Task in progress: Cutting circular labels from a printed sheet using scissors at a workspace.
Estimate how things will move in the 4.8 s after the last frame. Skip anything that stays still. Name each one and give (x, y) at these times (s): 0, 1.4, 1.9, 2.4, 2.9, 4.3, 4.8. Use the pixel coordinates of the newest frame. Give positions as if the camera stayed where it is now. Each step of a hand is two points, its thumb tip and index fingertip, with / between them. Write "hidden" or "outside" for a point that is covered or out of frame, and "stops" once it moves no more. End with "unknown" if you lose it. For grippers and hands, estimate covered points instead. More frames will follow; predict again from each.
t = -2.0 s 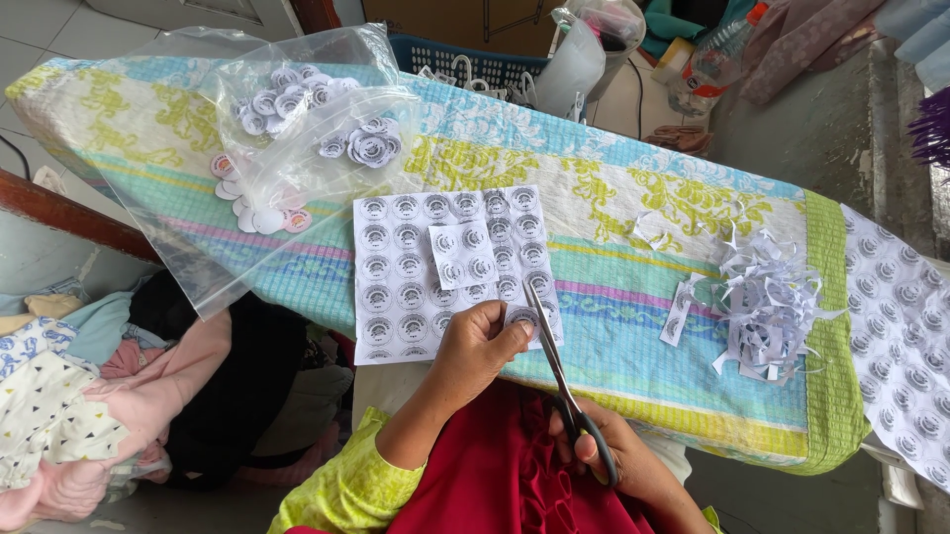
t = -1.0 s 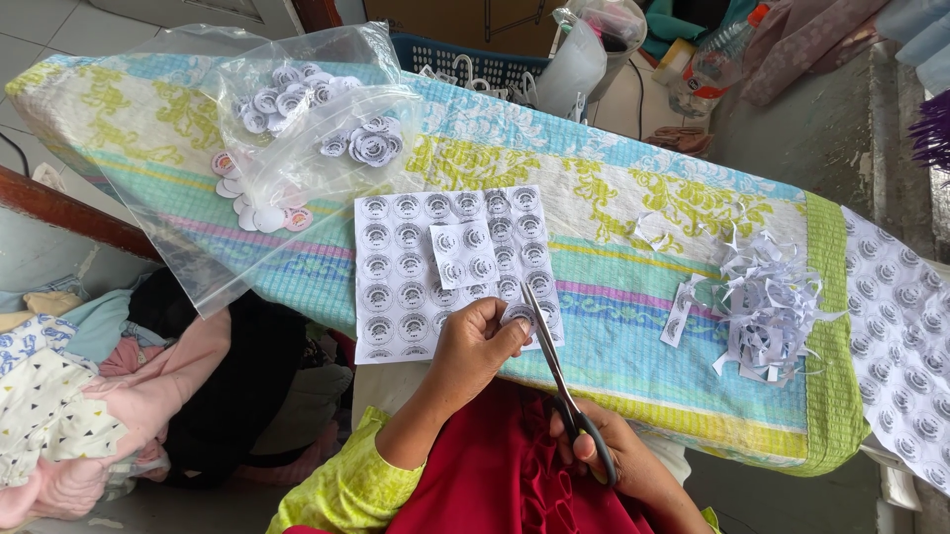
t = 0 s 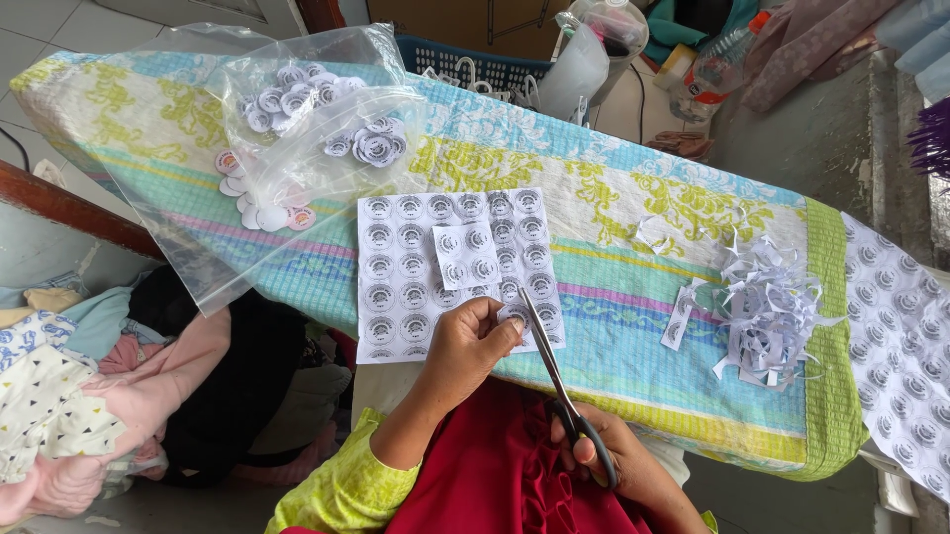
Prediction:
left hand: (519, 322)/(509, 335) (527, 319)/(517, 336) (533, 328)/(526, 342) (534, 329)/(526, 341) (530, 331)/(518, 344) (520, 327)/(511, 342) (516, 326)/(509, 339)
right hand: (584, 444)/(559, 444) (578, 452)/(541, 432) (585, 437)/(540, 421) (578, 430)/(539, 425) (579, 433)/(542, 429) (582, 436)/(551, 435) (581, 437)/(552, 435)

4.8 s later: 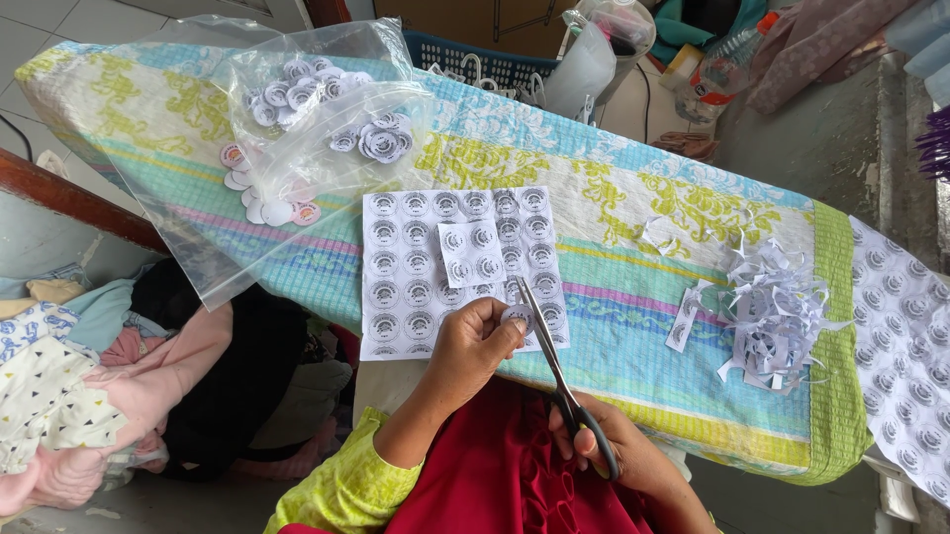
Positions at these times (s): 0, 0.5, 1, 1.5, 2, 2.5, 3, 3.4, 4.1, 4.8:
black-handled scissors: (561, 381) (561, 381) (561, 381) (555, 380) (557, 372) (559, 374) (561, 377) (562, 380) (562, 380) (589, 369)
round paper label: (518, 319) (515, 317) (516, 314) (521, 319) (526, 324) (525, 325) (522, 324) (521, 322) (519, 321) (501, 301)
left hand: (521, 324)/(513, 337) (519, 322)/(508, 337) (522, 318)/(522, 327) (530, 323)/(526, 331) (538, 328)/(531, 339) (535, 332)/(527, 342) (530, 328)/(521, 340) (526, 327)/(521, 340) (525, 326)/(516, 338) (505, 304)/(508, 311)
right hand: (586, 436)/(556, 434) (584, 436)/(556, 437) (578, 433)/(553, 431) (578, 441)/(546, 434) (583, 431)/(545, 426) (584, 434)/(549, 428) (586, 436)/(553, 430) (584, 435)/(555, 430) (576, 430)/(556, 430) (602, 422)/(563, 417)

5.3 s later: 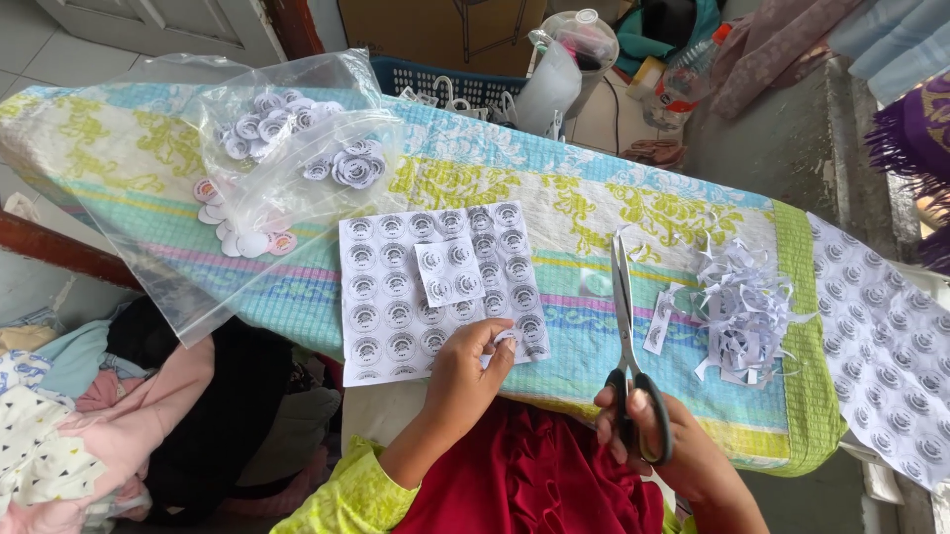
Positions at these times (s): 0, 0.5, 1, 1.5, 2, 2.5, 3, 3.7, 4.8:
black-handled scissors: (628, 360) (664, 339) (722, 298) (672, 290) (651, 273) (631, 266) (631, 268) (631, 267) (687, 282)
round paper label: (506, 337) (573, 338) (646, 332) (626, 314) (652, 339) (459, 252) (381, 232) (363, 175) (363, 175)
small printed label piece: (448, 271) (448, 271) (448, 271) (448, 271) (448, 271) (448, 271) (448, 271) (448, 271) (509, 261)
curled paper trimming: (594, 282) (594, 282) (676, 295) hidden hidden hidden hidden hidden (661, 300)
left hand: (509, 345)/(510, 327) (578, 345)/(577, 338) (644, 335)/(644, 328) (630, 319)/(636, 311) (644, 347)/(647, 334) (461, 266)/(458, 255) (373, 242)/(379, 242) (372, 217)/(366, 191) (510, 283)/(483, 298)
right hand: (632, 392)/(597, 405) (674, 378)/(627, 382) (690, 323)/(671, 310) (655, 313)/(646, 315) (648, 318)/(675, 297) (638, 304)/(667, 286) (639, 308)/(666, 288) (640, 307)/(666, 286) (667, 306)/(674, 298)

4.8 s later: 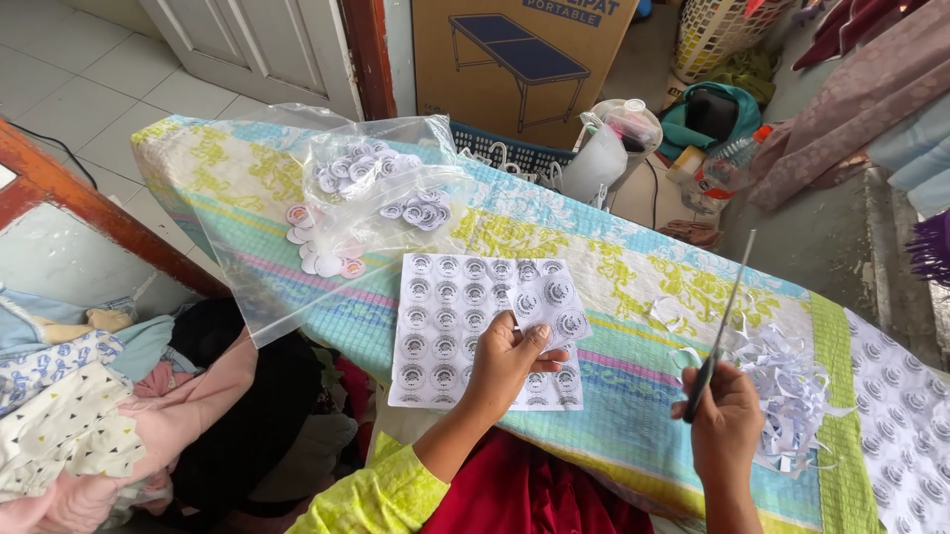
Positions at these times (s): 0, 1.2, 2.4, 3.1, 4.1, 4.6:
black-handled scissors: (714, 353) (582, 438) (578, 442) (580, 442) (577, 446) (578, 435)
small printed label piece: (548, 309) (575, 356) (563, 355) (561, 354) (560, 363) (562, 371)
left hand: (546, 329)/(520, 339) (569, 376)/(549, 394) (559, 374)/(557, 383) (557, 376)/(556, 381) (546, 359)/(525, 380) (553, 370)/(550, 377)
right hand: (693, 373)/(701, 366) (588, 500)/(555, 467) (586, 495)/(561, 480) (585, 489)/(566, 487) (583, 499)/(562, 493) (592, 492)/(562, 485)

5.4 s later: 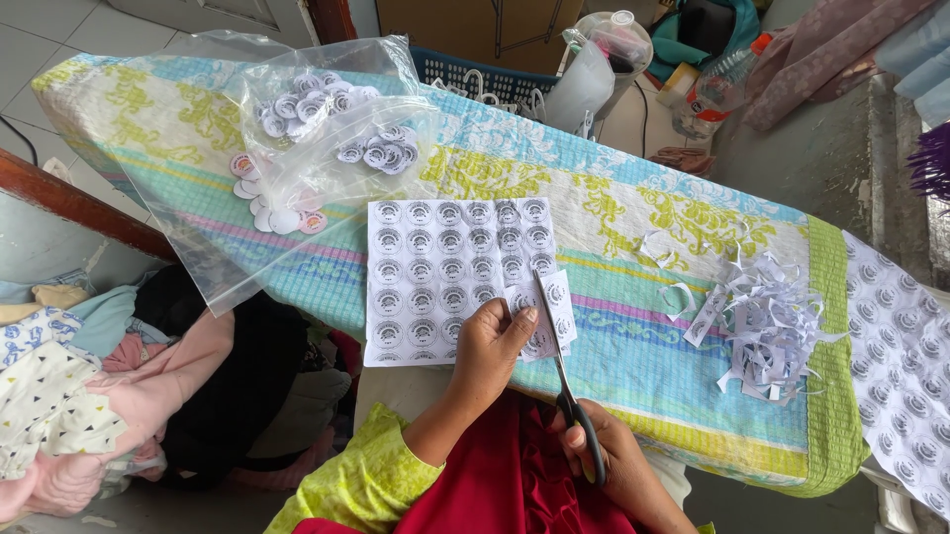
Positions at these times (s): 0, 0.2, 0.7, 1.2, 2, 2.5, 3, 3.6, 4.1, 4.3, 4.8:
black-handled scissors: (566, 384) (567, 384) (622, 366) (617, 367) (577, 398) (564, 382) (567, 379) (567, 381) (568, 382) (577, 378) (594, 377)
small printed label piece: (531, 319) (531, 319) (492, 264) hidden hidden (506, 277) stops
short printed label strip: (558, 309) (558, 309) (558, 309) (578, 329) (511, 275) (537, 304) (538, 308) (537, 309) (533, 308) (524, 299) (486, 262)
left hand: (533, 313)/(531, 324) (534, 313)/(533, 324) (500, 284)/(470, 244) (565, 327)/(566, 307) (515, 286)/(502, 288) (538, 306)/(528, 319) (541, 310)/(530, 326) (539, 310)/(529, 324) (537, 308)/(528, 321) (528, 304)/(522, 309) (519, 292)/(495, 257)
right hand: (572, 428)/(552, 433) (571, 424)/(556, 434) (635, 400)/(588, 415) (625, 409)/(587, 413) (578, 474)/(552, 424) (574, 444)/(539, 420) (573, 438)/(544, 418) (571, 434)/(548, 424) (567, 427)/(554, 431) (575, 420)/(557, 426) (599, 429)/(559, 417)

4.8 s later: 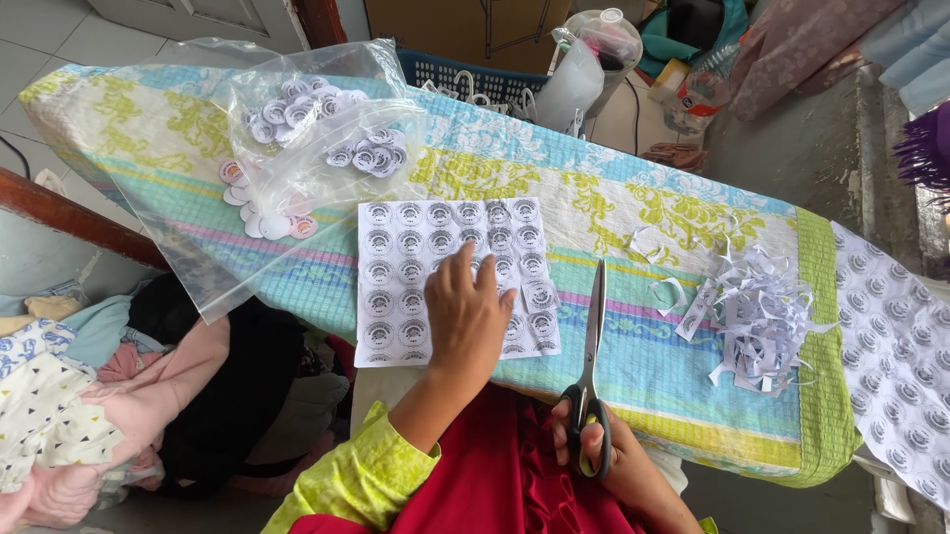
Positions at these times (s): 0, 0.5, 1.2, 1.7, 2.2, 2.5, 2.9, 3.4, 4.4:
black-handled scissors: (588, 374) (587, 373) (584, 374) (597, 374) (605, 375) (613, 378) (601, 382) (619, 381) (610, 382)
large printed label sheet: (454, 280) (453, 277) (401, 231) stops
short printed label strip: (475, 263) hidden hidden hidden (422, 238) stops
single square paper label: (542, 326) (541, 322) (487, 279) (482, 253) (543, 256) (536, 286) (551, 289) (602, 290) (594, 309)
left hand: (511, 292)/(486, 257) (525, 304)/(533, 280) (473, 243)/(478, 225) (479, 258)/(472, 224) (540, 250)/(529, 246) (539, 286)/(536, 275) (548, 289)/(538, 290) (595, 293)/(594, 280) (590, 304)/(580, 315)
right hand: (593, 426)/(555, 415) (596, 427)/(552, 414) (592, 430)/(552, 416) (607, 437)/(564, 420) (611, 431)/(569, 421) (621, 433)/(575, 419) (606, 432)/(567, 422) (627, 442)/(586, 419) (623, 430)/(576, 425)

